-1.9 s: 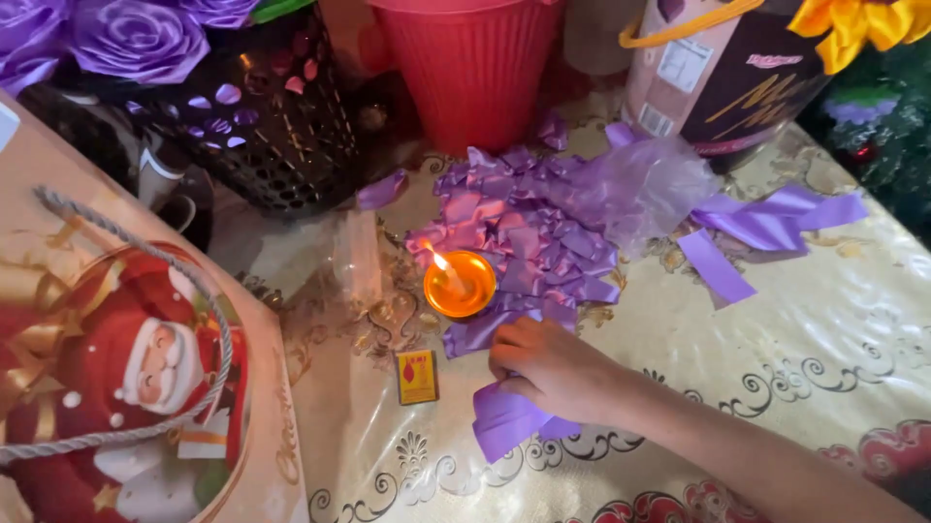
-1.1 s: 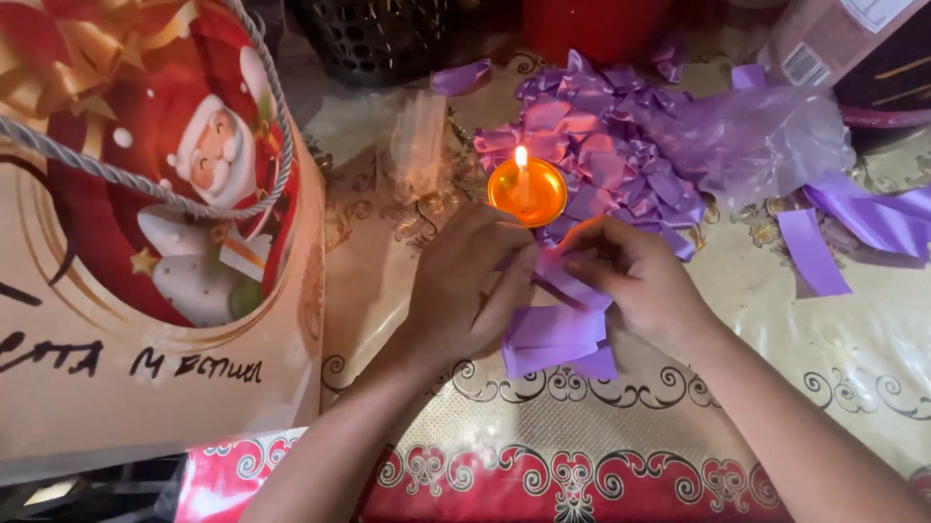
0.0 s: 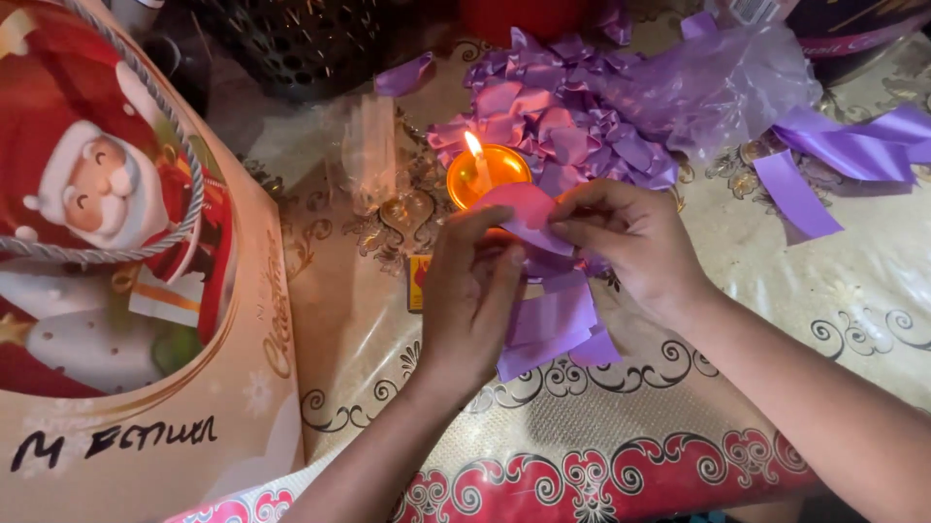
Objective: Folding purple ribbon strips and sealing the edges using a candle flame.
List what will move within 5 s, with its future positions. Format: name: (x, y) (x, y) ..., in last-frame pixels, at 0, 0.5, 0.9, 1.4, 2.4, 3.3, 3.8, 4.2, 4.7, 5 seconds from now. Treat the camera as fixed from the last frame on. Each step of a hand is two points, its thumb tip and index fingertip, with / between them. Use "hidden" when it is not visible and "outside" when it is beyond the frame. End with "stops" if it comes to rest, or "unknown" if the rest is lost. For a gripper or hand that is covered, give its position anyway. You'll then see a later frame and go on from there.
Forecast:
purple ribbon strip: (524, 215) (508, 222) (509, 209) (504, 215) (515, 225) (525, 253) (494, 241) (496, 244) (526, 227) (536, 212)
left hand: (506, 246)/(501, 206) (544, 267)/(532, 239) (534, 256)/(524, 250) (526, 256)/(516, 249) (525, 262)/(519, 254) (547, 274)/(543, 270) (514, 266)/(517, 266) (517, 261)/(514, 262) (531, 272)/(531, 227) (546, 279)/(545, 229)
right hand: (552, 231)/(557, 217) (550, 238)/(552, 220) (550, 242)/(552, 220) (556, 252)/(549, 238) (544, 263)/(549, 257) (556, 283)/(566, 226) (544, 283)/(545, 240) (550, 266)/(544, 251) (562, 219)/(562, 207) (538, 190)/(540, 188)

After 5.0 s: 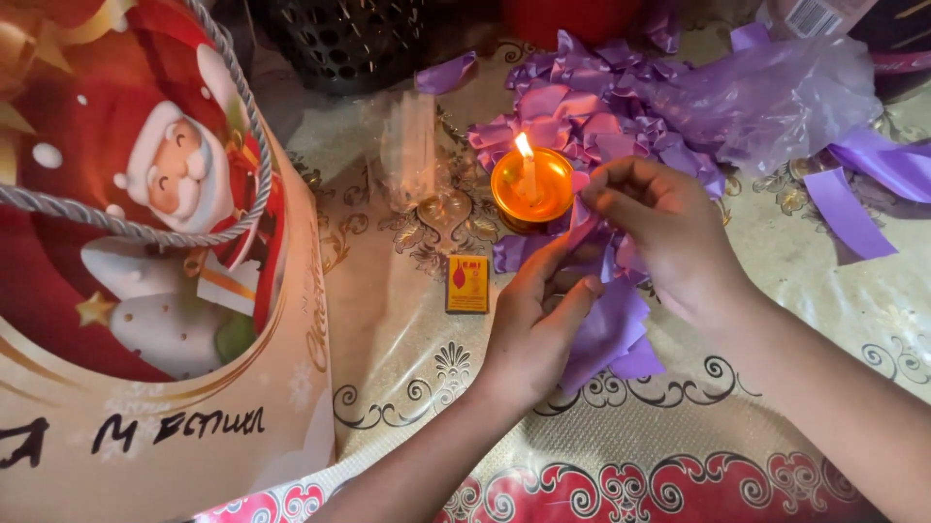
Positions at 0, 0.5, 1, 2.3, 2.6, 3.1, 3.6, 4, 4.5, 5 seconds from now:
purple ribbon strip: (585, 215) (557, 189) (553, 188) (559, 227) (562, 262) (562, 272) (565, 280) (569, 283) (564, 280) (579, 260)
left hand: (593, 283)/(592, 232) (573, 265)/(558, 206) (569, 262)/(555, 210) (547, 257)/(513, 228) (584, 265)/(538, 203) (592, 265)/(555, 239) (605, 282)/(557, 233) (581, 270)/(553, 244) (583, 273)/(555, 251) (561, 272)/(564, 251)
right hand: (588, 193)/(590, 191) (558, 161)/(557, 166) (552, 159)/(553, 161) (606, 220)/(608, 218) (616, 258)/(613, 249) (614, 273)/(611, 265) (613, 279)/(610, 272) (608, 280)/(607, 271) (607, 282)/(606, 272) (627, 248)/(627, 237)

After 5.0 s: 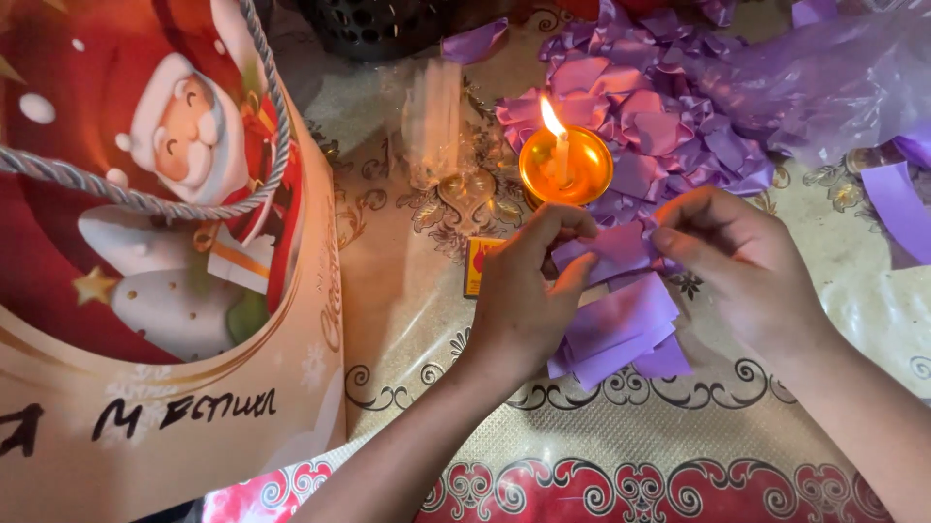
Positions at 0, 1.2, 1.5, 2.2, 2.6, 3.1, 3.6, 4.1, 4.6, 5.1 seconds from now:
purple ribbon strip: (608, 251) (626, 219) (633, 223) (640, 225) (640, 225) (645, 232) (632, 250) (611, 245) (626, 273) (606, 159)
left hand: (588, 263)/(593, 241) (601, 261)/(612, 224) (610, 265)/(621, 230) (624, 270)/(607, 210) (622, 277)/(620, 245) (627, 273)/(614, 260) (625, 278)/(583, 243) (612, 262)/(581, 240) (614, 270)/(604, 259) (607, 257)/(604, 258)
right hand: (660, 241)/(661, 229) (637, 263)/(638, 248) (638, 262)/(649, 246) (646, 258)/(683, 247) (644, 264)/(680, 247) (646, 274)/(684, 260) (642, 285)/(678, 253) (640, 278)/(625, 258) (636, 286)/(640, 283) (610, 151)/(625, 151)

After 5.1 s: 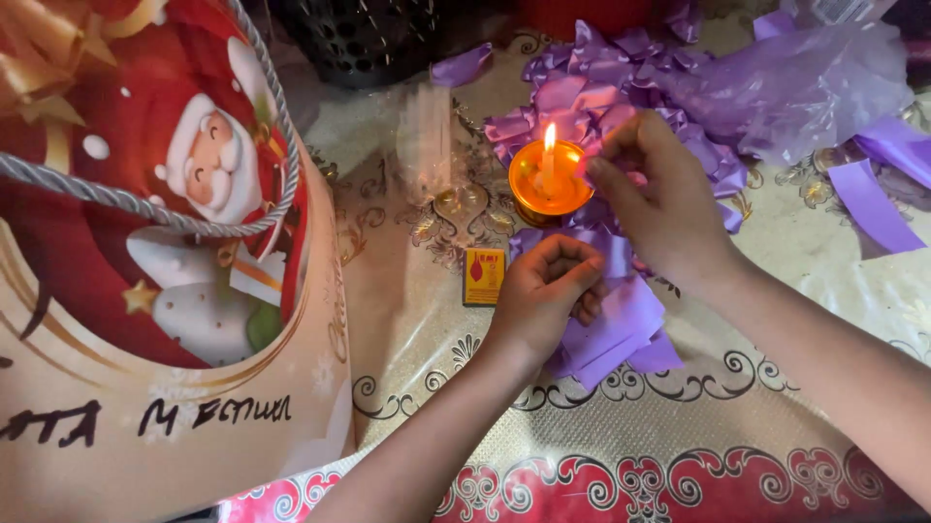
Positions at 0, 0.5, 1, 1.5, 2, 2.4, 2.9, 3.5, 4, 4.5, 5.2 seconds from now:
purple ribbon strip: (591, 169) (573, 150) (565, 150) (563, 150) (564, 158) (594, 203) (586, 251) (592, 258) (601, 248) (598, 244) (619, 255)
left hand: (598, 261)/(595, 262) (596, 259)/(595, 262) (594, 263)/(597, 262) (594, 262)/(594, 262) (597, 260)/(597, 260) (580, 245)/(600, 239) (605, 258)/(603, 252) (602, 275)/(605, 262) (616, 296)/(610, 256) (588, 251)/(596, 260) (611, 264)/(590, 243)
right hand: (594, 162)/(608, 161) (575, 141)/(582, 140) (570, 141)/(576, 144) (566, 146)/(575, 148) (565, 154)/(577, 151) (620, 211)/(621, 205) (624, 263)/(624, 252) (629, 276)/(630, 259) (636, 262)/(636, 251) (634, 274)/(640, 246) (623, 278)/(644, 236)

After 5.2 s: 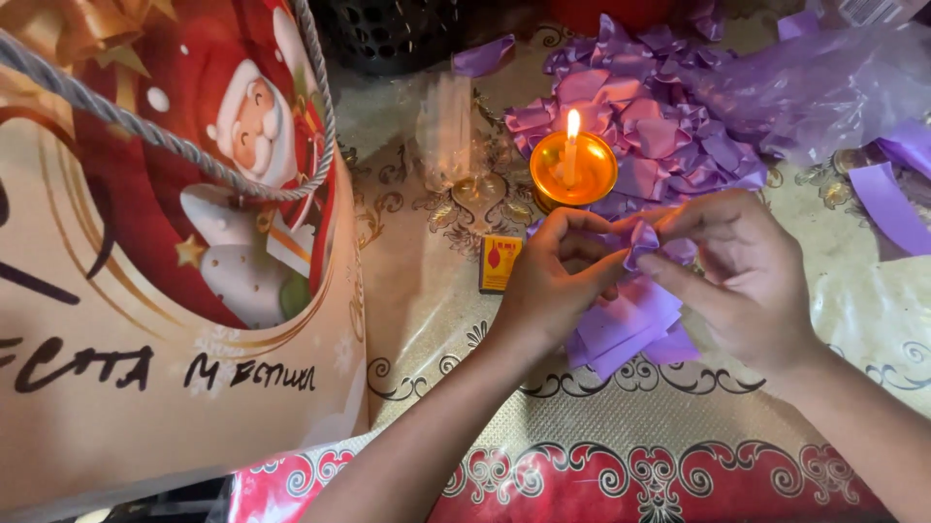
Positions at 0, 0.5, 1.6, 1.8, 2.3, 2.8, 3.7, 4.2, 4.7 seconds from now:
purple ribbon strip: (643, 245) (618, 165) (590, 133) stops
right hand: (647, 269)/(670, 227) (611, 174)/(649, 133) (592, 138)/(619, 102) (598, 137)/(621, 101) (603, 141)/(624, 99) (603, 140)/(624, 101) (600, 140)/(620, 103) (592, 141)/(620, 106) (603, 141)/(621, 103)

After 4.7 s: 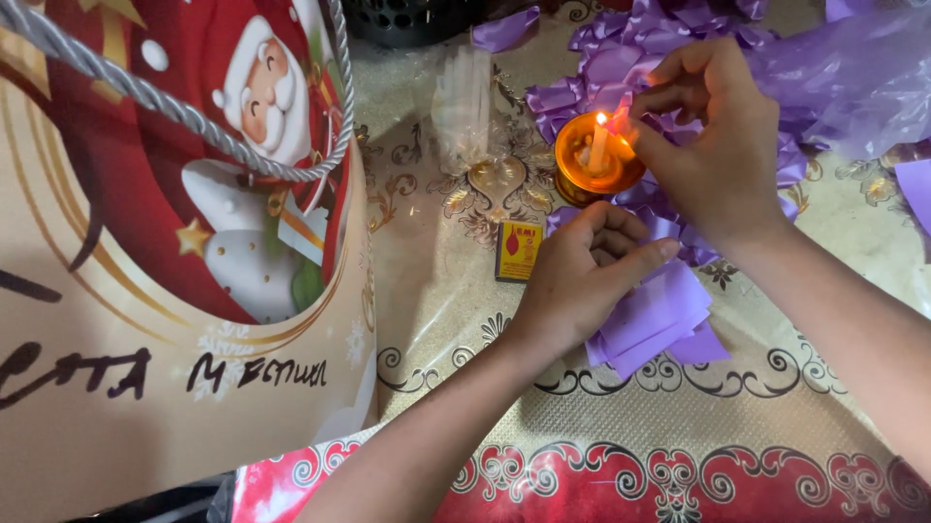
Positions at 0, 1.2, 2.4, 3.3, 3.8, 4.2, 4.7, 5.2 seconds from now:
purple ribbon strip: (624, 118) (627, 127) (650, 188) (702, 235) hidden hidden hidden hidden
purple ribbon strip: (653, 311) (653, 311) (653, 311) (662, 306) (644, 295) (662, 260) (651, 212) (612, 225)
left hand: (673, 245)/(649, 242) (668, 246)/(647, 241) (640, 242)/(664, 229) (609, 324)/(619, 308) (617, 264)/(616, 243) (658, 259)/(627, 219) (621, 215)/(584, 148) (666, 248)/(654, 250)
right hand: (637, 123)/(662, 82) (621, 130)/(664, 88) (686, 221)/(742, 174) (706, 210)/(701, 191) (660, 285)/(650, 268) (680, 259)/(678, 224) (692, 221)/(697, 213) (672, 241)/(674, 245)

